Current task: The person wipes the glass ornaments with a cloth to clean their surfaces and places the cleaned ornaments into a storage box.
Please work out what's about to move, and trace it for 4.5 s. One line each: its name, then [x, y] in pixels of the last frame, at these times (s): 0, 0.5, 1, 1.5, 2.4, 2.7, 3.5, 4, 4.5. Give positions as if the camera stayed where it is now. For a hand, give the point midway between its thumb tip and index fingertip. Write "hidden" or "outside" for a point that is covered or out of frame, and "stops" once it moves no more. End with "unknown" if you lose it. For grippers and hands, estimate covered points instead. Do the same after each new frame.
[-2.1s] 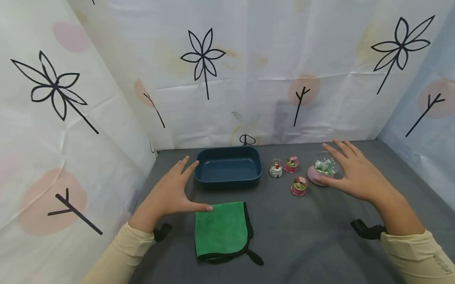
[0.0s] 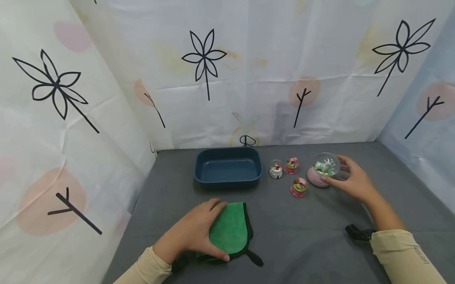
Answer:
green cloth with black trim: [223, 231] [223, 231] [223, 231] [226, 227] [228, 222] [228, 220] [230, 216] [237, 210] [244, 203]
large snow globe with pink base: [323, 170] [323, 170] [323, 170] [323, 170] [327, 171] [332, 172] [316, 180] [293, 189] [276, 206]
left hand: [227, 228] [228, 230] [227, 231] [227, 228] [227, 222] [226, 219] [226, 215] [233, 211] [244, 204]
right hand: [330, 167] [331, 168] [329, 171] [325, 174] [326, 172] [330, 173] [316, 184] [294, 194] [275, 209]

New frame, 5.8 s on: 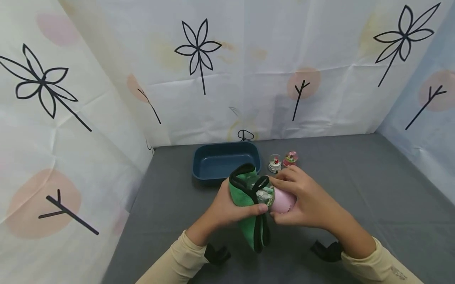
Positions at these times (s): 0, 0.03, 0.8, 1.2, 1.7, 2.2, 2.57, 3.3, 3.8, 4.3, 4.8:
green cloth with black trim: [249, 203] [249, 203] [234, 194] [230, 192] [234, 193] [235, 196] [229, 191] [230, 195] [232, 199] [228, 195] [225, 193]
large snow globe with pink base: [272, 197] [272, 197] [257, 185] [252, 180] [253, 182] [254, 185] [248, 179] [250, 184] [253, 189] [250, 183] [245, 180]
left hand: [263, 192] [263, 192] [245, 179] [240, 175] [246, 183] [247, 184] [240, 178] [242, 184] [246, 189] [241, 183] [235, 180]
right hand: [270, 198] [270, 198] [266, 191] [261, 186] [262, 187] [263, 180] [263, 185] [264, 191] [263, 194] [260, 184] [260, 187]

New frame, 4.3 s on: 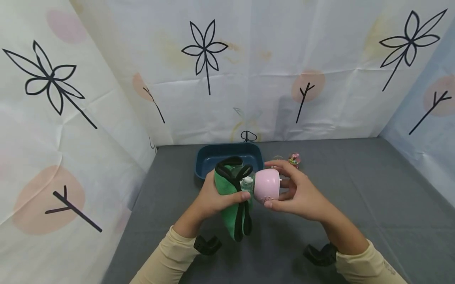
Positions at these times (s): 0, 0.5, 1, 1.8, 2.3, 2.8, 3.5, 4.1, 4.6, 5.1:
right hand: [265, 185] [266, 187] [266, 190] [264, 187] [264, 187] [264, 192] [265, 193] [267, 189] [263, 196] [267, 186]

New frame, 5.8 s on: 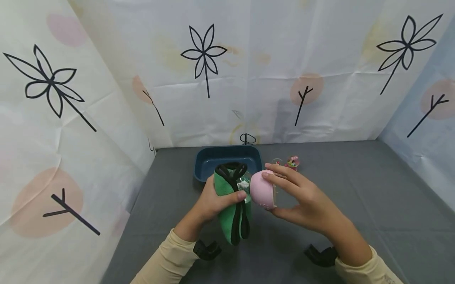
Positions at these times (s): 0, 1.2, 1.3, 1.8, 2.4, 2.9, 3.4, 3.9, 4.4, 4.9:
large snow globe with pink base: [252, 188] [253, 185] [256, 184] [273, 187] [267, 190] [266, 192] [268, 188] [280, 184] [290, 181] [284, 188]
right hand: [265, 193] [267, 184] [270, 182] [275, 181] [267, 185] [265, 188] [268, 182] [282, 172] [295, 164] [285, 171]

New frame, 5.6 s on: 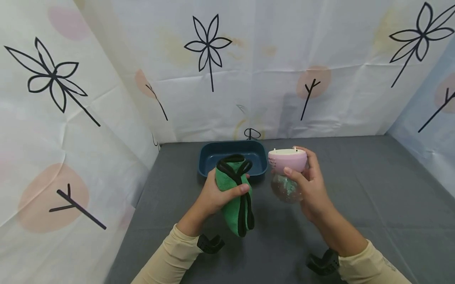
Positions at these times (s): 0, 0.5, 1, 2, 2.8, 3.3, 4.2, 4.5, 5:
green cloth with black trim: [235, 193] [235, 192] [237, 195] [243, 202] [231, 192] [226, 189] [230, 196] [230, 191] [232, 193]
large snow globe with pink base: [287, 174] [282, 184] [275, 188] [267, 192] [257, 180] [258, 185] [255, 181] [264, 174] [258, 186]
left hand: [247, 179] [246, 178] [249, 179] [256, 188] [240, 173] [227, 165] [224, 160] [219, 163] [226, 164]
right hand: [288, 160] [283, 176] [268, 186] [261, 197] [266, 190] [271, 192] [267, 182] [275, 179] [265, 188]

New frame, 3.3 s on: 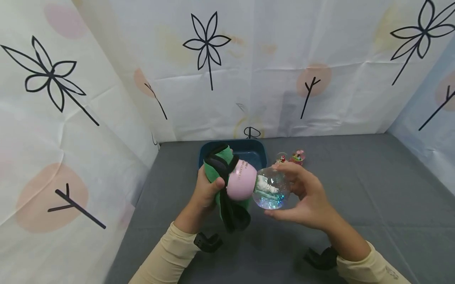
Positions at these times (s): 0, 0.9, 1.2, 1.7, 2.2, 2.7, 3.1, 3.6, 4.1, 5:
green cloth with black trim: [225, 189] [229, 196] [229, 190] [231, 193] [233, 197] [237, 196] [239, 192] [239, 197] [236, 200] [234, 195]
large snow globe with pink base: [257, 185] [254, 180] [263, 173] [257, 185] [257, 180] [261, 177] [264, 176] [265, 179] [263, 183] [258, 176]
left hand: [226, 165] [223, 160] [218, 162] [225, 164] [230, 168] [232, 169] [242, 169] [244, 173] [244, 175] [237, 169]
right hand: [270, 191] [266, 182] [274, 179] [264, 187] [267, 175] [272, 172] [273, 174] [274, 180] [270, 185] [271, 171]

